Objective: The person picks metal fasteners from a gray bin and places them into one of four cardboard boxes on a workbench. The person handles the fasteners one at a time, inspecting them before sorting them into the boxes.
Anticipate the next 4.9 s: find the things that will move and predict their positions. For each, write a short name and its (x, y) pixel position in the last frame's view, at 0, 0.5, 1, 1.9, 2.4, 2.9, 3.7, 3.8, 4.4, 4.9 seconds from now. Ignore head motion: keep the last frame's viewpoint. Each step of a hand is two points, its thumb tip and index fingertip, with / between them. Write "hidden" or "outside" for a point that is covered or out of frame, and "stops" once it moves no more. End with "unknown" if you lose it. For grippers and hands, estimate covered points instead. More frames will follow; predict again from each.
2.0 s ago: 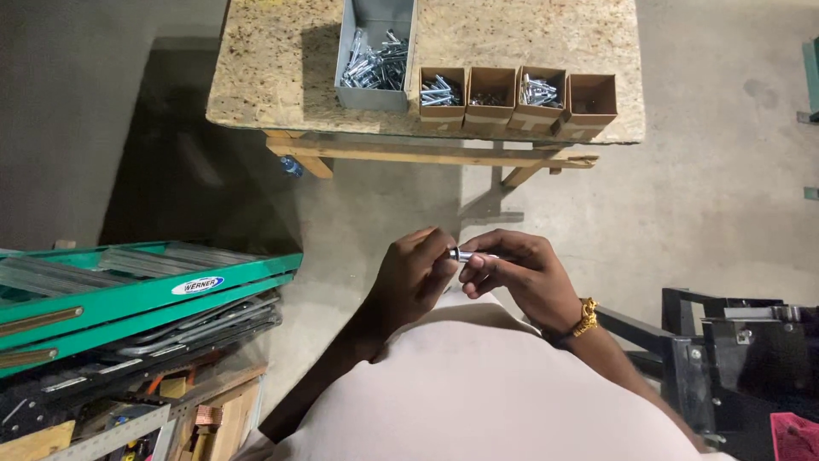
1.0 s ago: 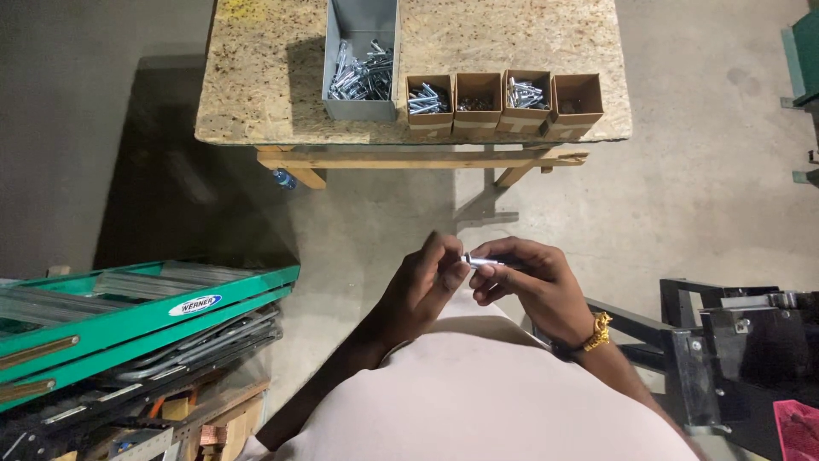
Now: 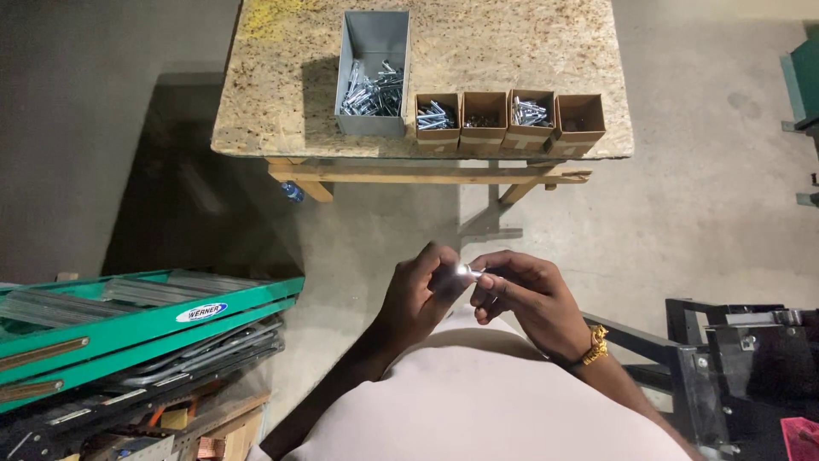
threaded steel anchor bolt: (477, 274) (481, 277) (488, 284) (498, 280) (500, 284) (500, 285) (523, 274) (529, 273) (618, 311) (526, 286)
silver anchor sleeve: (477, 274) (481, 277) (489, 284) (502, 280) (505, 284) (507, 285) (527, 276) (531, 275) hidden hidden
small steel hex nut: (461, 270) (467, 276) (463, 279) (471, 278) (474, 281) (475, 283) (444, 226) (453, 220) hidden hidden
round steel washer: (467, 271) (472, 276) (470, 281) (479, 279) (480, 282) (481, 285) (501, 270) (516, 270) (613, 306) (521, 282)
left hand: (466, 282)/(457, 274) (461, 284)/(466, 275) (469, 284)/(466, 281) (466, 288)/(470, 274) (475, 292)/(470, 270) (476, 293)/(470, 284) (448, 228)/(443, 224) (456, 222)/(451, 218) (503, 129)/(495, 107) (527, 294)/(534, 270)
right hand: (482, 276)/(471, 270) (487, 275)/(477, 272) (471, 294)/(468, 272) (479, 285)/(478, 272) (484, 288)/(477, 279) (485, 290)/(477, 281) (508, 274)/(498, 261) (523, 275)/(511, 261) (621, 314)/(603, 298) (530, 284)/(518, 288)

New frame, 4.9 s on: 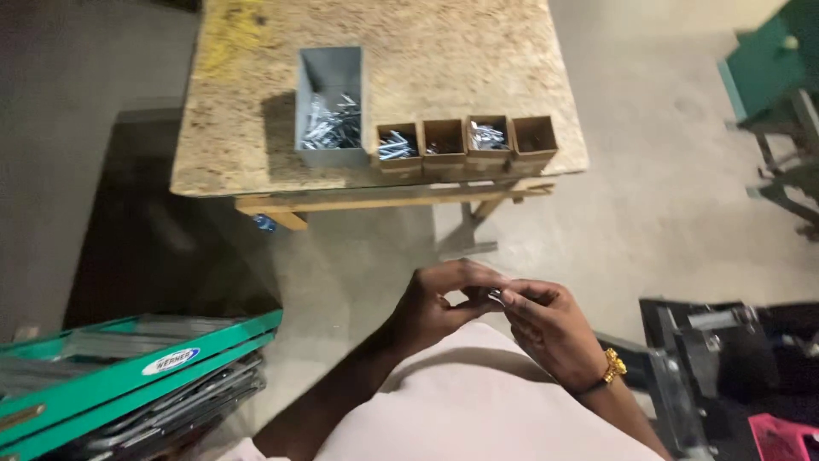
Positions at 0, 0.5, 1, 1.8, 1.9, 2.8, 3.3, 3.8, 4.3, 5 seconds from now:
threaded steel anchor bolt: (500, 298) (536, 276) (633, 324) (511, 268) (516, 260) (580, 291) (500, 260) (392, 142) hidden hidden
silver anchor sleeve: hidden (536, 276) (633, 324) (485, 262) (453, 238) hidden hidden hidden hidden hidden
round steel washer: (494, 296) (467, 230) hidden hidden hidden hidden hidden hidden hidden hidden
left hand: (500, 308)/(504, 284) (463, 236)/(468, 226) (532, 130)/(530, 119) (486, 270)/(485, 255) (451, 246)/(451, 234) (532, 176)/(544, 170) (483, 260)/(491, 257) (389, 146)/(389, 144) (339, 145)/(339, 134) (325, 133)/(328, 130)
right hand: (504, 296)/(493, 300) (548, 286)/(543, 280) (643, 337)/(635, 323) (525, 259)/(513, 269) (541, 249)/(529, 263) (607, 296)/(586, 292) (510, 258)/(505, 250) (555, 265)/(553, 251) (565, 286)/(557, 273) (572, 314)/(561, 304)

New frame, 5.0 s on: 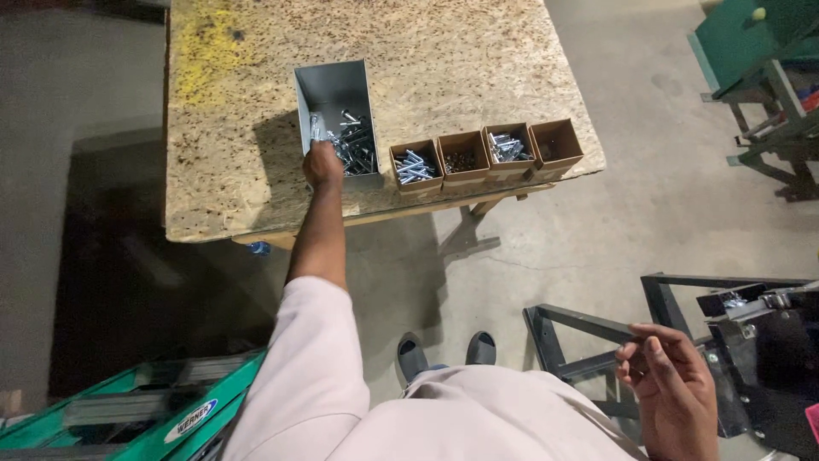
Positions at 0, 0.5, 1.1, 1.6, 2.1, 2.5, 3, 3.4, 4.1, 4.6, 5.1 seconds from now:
threaded steel anchor bolt: hidden (476, 282) (512, 317) (517, 349) (520, 365) (517, 353) (522, 359) (523, 360) (525, 371) (527, 379) (538, 346)
silver anchor sleeve: hidden (473, 285) (520, 322) hidden hidden hidden hidden hidden hidden hidden hidden
small steel hex nut: hidden (504, 263) (500, 312) (516, 357) (522, 376) (515, 361) (520, 365) (521, 365) (518, 377) (515, 385) (489, 336)
round steel washer: hidden (500, 266) (505, 315) (513, 344) (511, 357) (511, 346) (516, 353) (517, 353) (522, 366) (525, 377) (535, 345)
left hand: (328, 156)/(330, 151) (458, 313)/(448, 316) (504, 372)/(506, 337) (517, 364)/(509, 355) (531, 402)/(499, 377) (525, 372)/(508, 353) (528, 385)/(509, 358) (532, 391)/(516, 363) (547, 373)/(525, 374) (557, 401)/(507, 384) (510, 338)/(485, 327)
right hand: (652, 344)/(634, 331) (552, 321)/(522, 280) (522, 306)/(509, 327) (519, 351)/(529, 363) (522, 363)/(510, 374) (529, 349)/(509, 360) (532, 353)/(511, 367) (535, 355)/(514, 368) (537, 375)/(526, 395) (543, 364)/(513, 367) (551, 340)/(523, 333)

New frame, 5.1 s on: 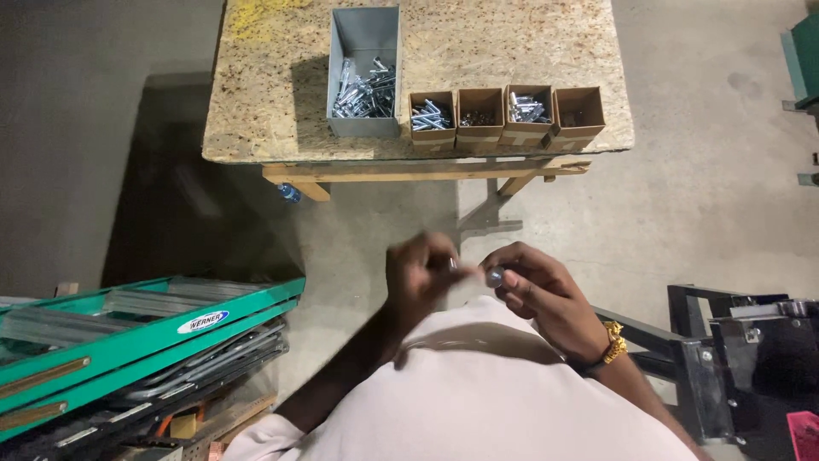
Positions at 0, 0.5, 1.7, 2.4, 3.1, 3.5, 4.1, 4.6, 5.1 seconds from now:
threaded steel anchor bolt: (496, 278) (577, 289) (657, 304) (604, 273) (587, 280) (587, 286) (552, 256) (422, 146) (419, 119)
silver anchor sleeve: hidden (582, 300) (657, 304) (604, 271) (468, 155) (502, 109) hidden hidden hidden
round steel washer: (494, 277) (575, 286) (555, 143) hidden hidden hidden hidden hidden hidden
left hand: (472, 267)/(453, 257) (484, 129)/(477, 126) (553, 143)/(554, 147) (599, 276)/(611, 253) (461, 153)/(457, 147) (503, 116)/(501, 109) (543, 251)/(548, 242) (419, 141)/(414, 142) (422, 129)/(415, 111)
right hand: (507, 272)/(486, 266) (586, 292)/(563, 279) (665, 300)/(656, 286) (615, 266)/(600, 260) (590, 271)/(570, 262) (592, 298)/(584, 279) (560, 264)/(548, 249) (550, 244)/(538, 228) (571, 258)/(555, 246)

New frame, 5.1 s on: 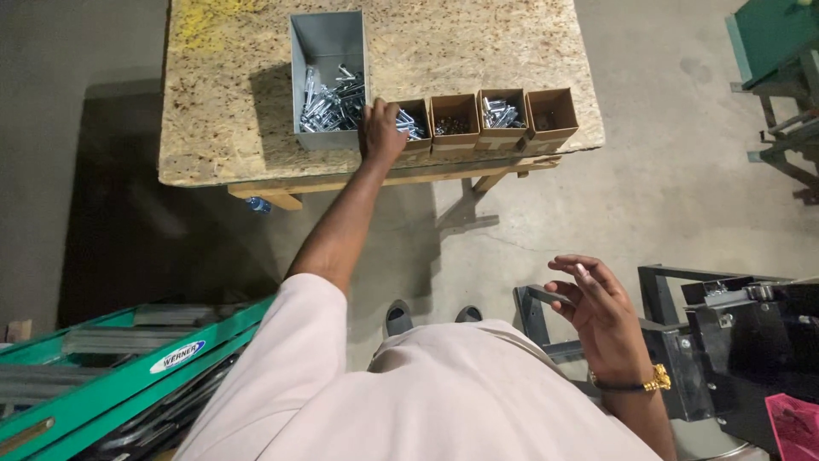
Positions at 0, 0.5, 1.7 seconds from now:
left hand: (406, 133)/(398, 116) (412, 138)/(401, 110) (406, 123)/(416, 111)
right hand: (581, 268)/(561, 254) (573, 278)/(558, 272) (565, 279)/(545, 277)

